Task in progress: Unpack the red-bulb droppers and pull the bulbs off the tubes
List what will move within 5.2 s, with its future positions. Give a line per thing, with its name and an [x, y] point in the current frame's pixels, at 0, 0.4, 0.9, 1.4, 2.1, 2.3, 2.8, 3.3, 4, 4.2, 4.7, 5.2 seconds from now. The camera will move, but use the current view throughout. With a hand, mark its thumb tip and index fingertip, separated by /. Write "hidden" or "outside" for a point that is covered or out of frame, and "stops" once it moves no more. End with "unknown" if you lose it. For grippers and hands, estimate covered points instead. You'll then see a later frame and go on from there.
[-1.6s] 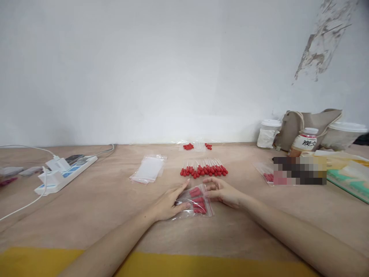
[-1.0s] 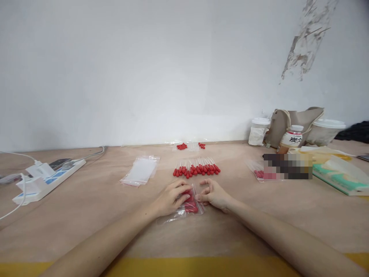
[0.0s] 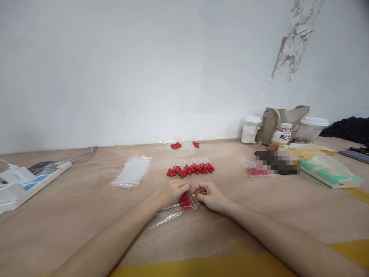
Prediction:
clear zip bag: [176, 209] [173, 209] [174, 209] [178, 206] [185, 216] [202, 215] [198, 196] [196, 195] stops
bunch of red-bulb droppers: hidden hidden hidden hidden [186, 206] [200, 205] [196, 192] [192, 190] [179, 190] stops
pair of red-bulb droppers: [179, 210] [178, 210] [178, 210] [183, 207] [190, 212] [193, 208] [195, 200] [196, 199] stops
left hand: [187, 191]/[188, 193] [187, 191]/[188, 194] [190, 196]/[186, 200] [186, 192]/[191, 194] [187, 192]/[188, 185] [193, 202]/[192, 184] [187, 190]/[181, 197] [186, 194]/[189, 190] [170, 197]/[175, 191] [173, 199]/[176, 192] [176, 190]/[173, 193] [177, 192]/[175, 190]
right hand: [196, 198]/[193, 193] [195, 197]/[189, 201] [197, 195]/[196, 201] [204, 207]/[202, 208] [203, 202]/[206, 200] [207, 192]/[202, 187] [212, 209]/[210, 196] [211, 204]/[207, 191] stops

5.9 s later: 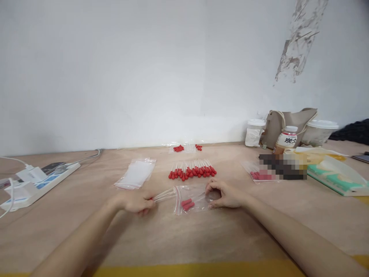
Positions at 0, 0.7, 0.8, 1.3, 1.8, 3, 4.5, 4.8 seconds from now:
bunch of red-bulb droppers: [159, 197] [167, 172] stops
pair of red-bulb droppers: [195, 201] [194, 201] [194, 202] [194, 201] [194, 200] [180, 202] [172, 166] [180, 168]
left hand: [157, 204]/[152, 207] [171, 170]/[168, 174] [172, 171]/[167, 174] [165, 173]/[164, 175] [164, 171]/[159, 177] [173, 204]/[179, 203] [170, 166]/[173, 164] [181, 170]/[184, 172]
right hand: [211, 210]/[208, 197] [211, 209]/[207, 196] [211, 209]/[207, 196] [210, 209]/[207, 197] [210, 209]/[207, 196] [204, 211]/[199, 197] [205, 210]/[202, 200] [205, 210]/[202, 199]

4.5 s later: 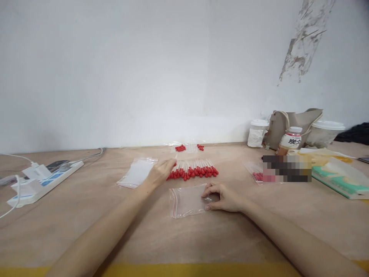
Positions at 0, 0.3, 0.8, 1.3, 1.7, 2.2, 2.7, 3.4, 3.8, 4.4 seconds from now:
clear zip bag: [190, 201] [190, 201] [191, 201] [190, 201] [190, 204] [185, 212] [138, 174] stops
clear zip bag: [264, 174] [264, 174] [264, 174] [264, 174] [264, 174] [264, 174] [259, 178] [189, 207] [190, 203] [190, 204]
pair of red-bulb droppers: [174, 166] [182, 168] [181, 172] [174, 171] [173, 173] hidden hidden hidden hidden hidden
bunch of red-bulb droppers: hidden hidden hidden hidden hidden hidden [261, 182] [192, 206] stops
left hand: [172, 166]/[175, 164] [183, 170]/[185, 172] [185, 175]/[187, 173] [181, 173]/[183, 171] [171, 205]/[181, 201] [175, 212]/[173, 202] [125, 178]/[123, 173] [167, 192]/[165, 191] [182, 197]/[175, 185] [181, 196]/[179, 193]
right hand: [207, 211]/[203, 200] [207, 210]/[203, 200] [207, 210]/[203, 200] [207, 211]/[203, 200] [208, 212]/[202, 199] [237, 169]/[239, 169] [253, 178]/[260, 175] [198, 194]/[197, 199] [206, 219]/[197, 195] [203, 209]/[196, 195]

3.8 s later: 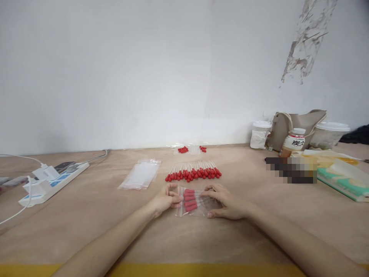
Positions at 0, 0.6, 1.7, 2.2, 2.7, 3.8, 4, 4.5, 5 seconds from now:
clear zip bag: [196, 202] [196, 204] [199, 209] [198, 209] [195, 211] [193, 201] [193, 201] [191, 200] [194, 201]
left hand: [186, 198]/[179, 186] [185, 197]/[183, 194] unknown
right hand: [211, 219]/[201, 196] [207, 210]/[200, 196] [186, 193]/[182, 194] [184, 194]/[183, 197] [186, 191]/[183, 192] [204, 209]/[198, 193] [204, 209]/[198, 193] [205, 206]/[198, 193] [204, 200]/[197, 193]

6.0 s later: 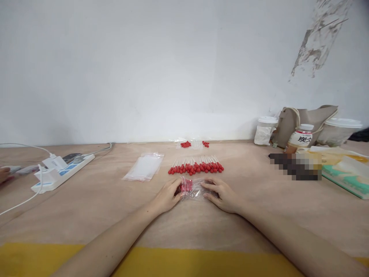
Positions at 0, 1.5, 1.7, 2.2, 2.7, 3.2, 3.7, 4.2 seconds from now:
bunch of red-bulb droppers: [191, 189] [180, 188] [166, 190] [161, 166] [169, 168] stops
pair of red-bulb droppers: [193, 183] [192, 183] [191, 182] [189, 184] [189, 183] [189, 183] [187, 184] [186, 185]
left hand: [184, 192]/[188, 189] [175, 194]/[173, 193] [161, 198]/[157, 198] [163, 167]/[159, 171] [168, 164]/[165, 172] [166, 166]/[165, 170] [175, 185]/[178, 182] [183, 189]/[180, 187]

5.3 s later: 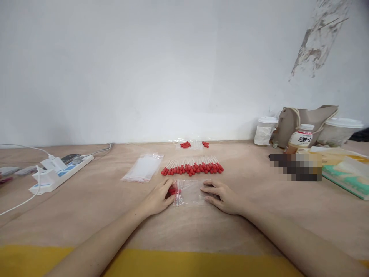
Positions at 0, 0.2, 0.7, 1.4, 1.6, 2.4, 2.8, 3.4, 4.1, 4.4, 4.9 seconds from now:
clear zip bag: [191, 192] [192, 193] [191, 192] [191, 192] [191, 192] [180, 203] [144, 169] [140, 168] stops
pair of red-bulb droppers: [179, 190] [178, 190] [138, 167] [174, 162] [173, 162] [172, 167] hidden hidden hidden hidden hidden
left hand: [176, 194]/[176, 192] [175, 193]/[173, 194] [147, 171]/[141, 170] [177, 164]/[174, 165] [177, 161]/[173, 163] [170, 186]/[170, 187] [130, 172]/[129, 170] [164, 173]/[160, 172] [173, 180]/[176, 180] [174, 179]/[177, 180] [185, 187]/[185, 188]
right hand: [207, 198]/[201, 190] [207, 198]/[200, 190] [207, 198]/[200, 190] [207, 198]/[200, 190] [207, 198]/[200, 191] [207, 200]/[199, 191] [207, 201]/[201, 190] [207, 201]/[201, 190] [202, 190]/[200, 170] [193, 187]/[191, 183] [194, 186]/[195, 189]

